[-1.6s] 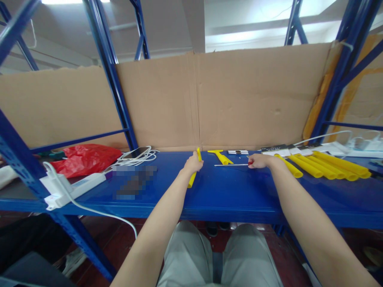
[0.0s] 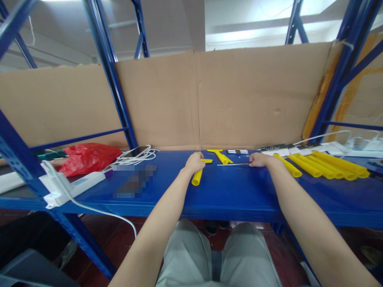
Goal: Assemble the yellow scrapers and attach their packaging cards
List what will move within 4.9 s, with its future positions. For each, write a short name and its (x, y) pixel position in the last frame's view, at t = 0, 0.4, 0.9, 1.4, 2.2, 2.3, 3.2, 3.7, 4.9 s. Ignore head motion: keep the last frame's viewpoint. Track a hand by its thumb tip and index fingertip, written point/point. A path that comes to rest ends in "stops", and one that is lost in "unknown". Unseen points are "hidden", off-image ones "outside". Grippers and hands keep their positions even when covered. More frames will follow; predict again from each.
yellow scraper: (199, 171) (199, 171) (204, 170) (205, 170) (205, 170) (204, 169) (204, 169) (204, 169) (198, 162)
black and white packaging card: (242, 151) (242, 151) (242, 151) (239, 151) (222, 147) (219, 146) (212, 149) (213, 140) (216, 140)
left hand: (201, 163)/(204, 158) (207, 164)/(208, 166) (209, 163)/(210, 164) (205, 162)/(209, 160) (204, 159)/(208, 155) (206, 157)/(208, 152) (205, 150)/(207, 152) (204, 148)/(207, 148) (200, 153)/(201, 154)
right hand: (251, 165)/(250, 167) (248, 165)/(247, 165) (247, 153)/(244, 154) (237, 153)/(236, 151) unknown

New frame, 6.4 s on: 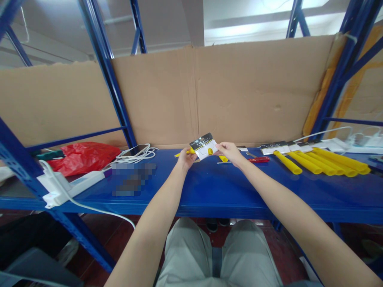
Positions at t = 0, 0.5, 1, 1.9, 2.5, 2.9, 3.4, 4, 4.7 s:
yellow scraper: (193, 152) (206, 155) (213, 165) (221, 167) (222, 167) stops
black and white packaging card: (204, 147) (201, 149) (203, 149) (206, 151) (206, 150) (207, 153) (207, 160) stops
left hand: (190, 147)/(193, 146) (195, 144)/(201, 142) (194, 145)/(202, 146) (201, 150)/(201, 148) (200, 148)/(202, 148) (200, 144)/(203, 149) (202, 158)/(202, 154) (196, 158)/(200, 154) (196, 158)/(200, 153)
right hand: (213, 144)/(215, 148) (213, 147)/(214, 151) (215, 148)/(214, 151) (217, 148)/(215, 150) (217, 149)/(217, 150) (216, 149)/(217, 151) (216, 156)/(217, 157) (213, 166)/(207, 160) (215, 167)/(206, 163)

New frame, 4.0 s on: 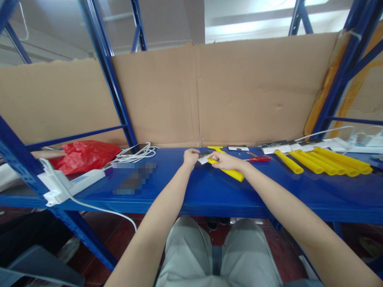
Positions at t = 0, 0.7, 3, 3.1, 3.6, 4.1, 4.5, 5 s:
yellow scraper: (224, 167) (225, 167) (294, 158) stops
black and white packaging card: (205, 158) (206, 158) (280, 143) (278, 143) (282, 143) stops
left hand: (197, 157)/(200, 153) (197, 157)/(201, 152) (199, 153)/(198, 150) (199, 154)/(198, 150) (202, 156)/(201, 151) (207, 161)/(208, 157) (212, 161)/(212, 154) (212, 162)/(213, 157)
right hand: (214, 165)/(208, 159) (216, 166)/(207, 162) (281, 148)/(279, 147) (278, 147)/(276, 145) (245, 152)/(240, 151) (226, 157)/(222, 156) (219, 163)/(213, 159) (219, 164)/(214, 161)

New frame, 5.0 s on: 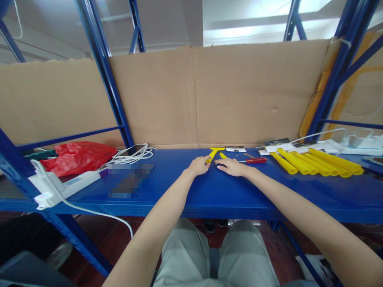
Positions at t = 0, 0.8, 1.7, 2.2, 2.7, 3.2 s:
yellow scraper handle: (212, 155) (207, 158) (204, 159) (201, 160) (200, 161) (196, 163)
red-handled screwdriver: (242, 161) (242, 161) (241, 162) (241, 162) (241, 162) (250, 163)
left hand: (210, 163)/(211, 158) (206, 158)/(202, 161) (199, 163)/(206, 157) (196, 161)/(198, 153) (198, 164)/(205, 156) (197, 164)/(204, 158)
right hand: (216, 166)/(211, 163) (219, 166)/(215, 165) (246, 156)/(243, 156) (247, 157)/(246, 160) (249, 159)/(246, 162) (261, 161)/(258, 165)

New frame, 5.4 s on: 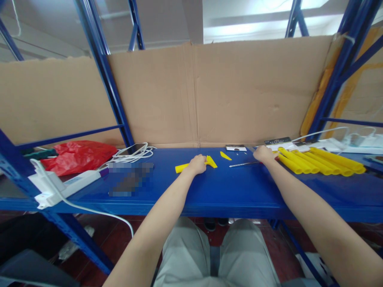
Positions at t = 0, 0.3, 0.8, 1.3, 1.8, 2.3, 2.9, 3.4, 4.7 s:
metal scraper blade: (252, 151) (231, 143) (215, 151) (216, 153) (216, 153) (215, 153) (215, 153) (216, 156) (225, 162)
left hand: (204, 164)/(206, 161) (204, 163)/(207, 163) (205, 161)/(206, 161) (206, 158)/(208, 157) (206, 158)/(208, 157) (207, 158)/(209, 157) (209, 159)/(212, 152) (210, 161)/(216, 156) (217, 164)/(225, 159)
right hand: (254, 152)/(254, 152) (235, 147)/(233, 148) (222, 155)/(220, 157) (220, 156)/(219, 158) (219, 155)/(217, 156) (217, 157)/(218, 159) (217, 158)/(217, 160) (216, 162)/(219, 163) (220, 151)/(218, 156)

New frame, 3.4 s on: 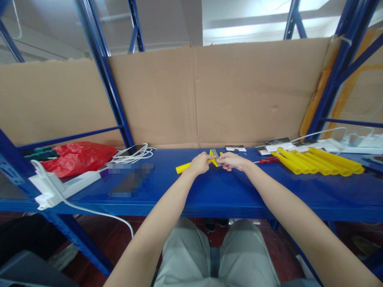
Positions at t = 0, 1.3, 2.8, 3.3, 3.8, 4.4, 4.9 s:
metal scraper blade: (216, 157) (225, 162) (219, 161) stops
yellow clamp plate: (221, 154) hidden (225, 157) (227, 158) (227, 156) (228, 148) (230, 147)
left hand: (209, 162)/(215, 156) (217, 165)/(224, 160) (213, 164)/(217, 160) stops
right hand: (215, 163)/(219, 163) (220, 152)/(217, 156) (227, 157)/(227, 161) (227, 159)/(229, 160) (232, 158)/(229, 157) (230, 148)/(228, 148) (228, 142)/(228, 146)

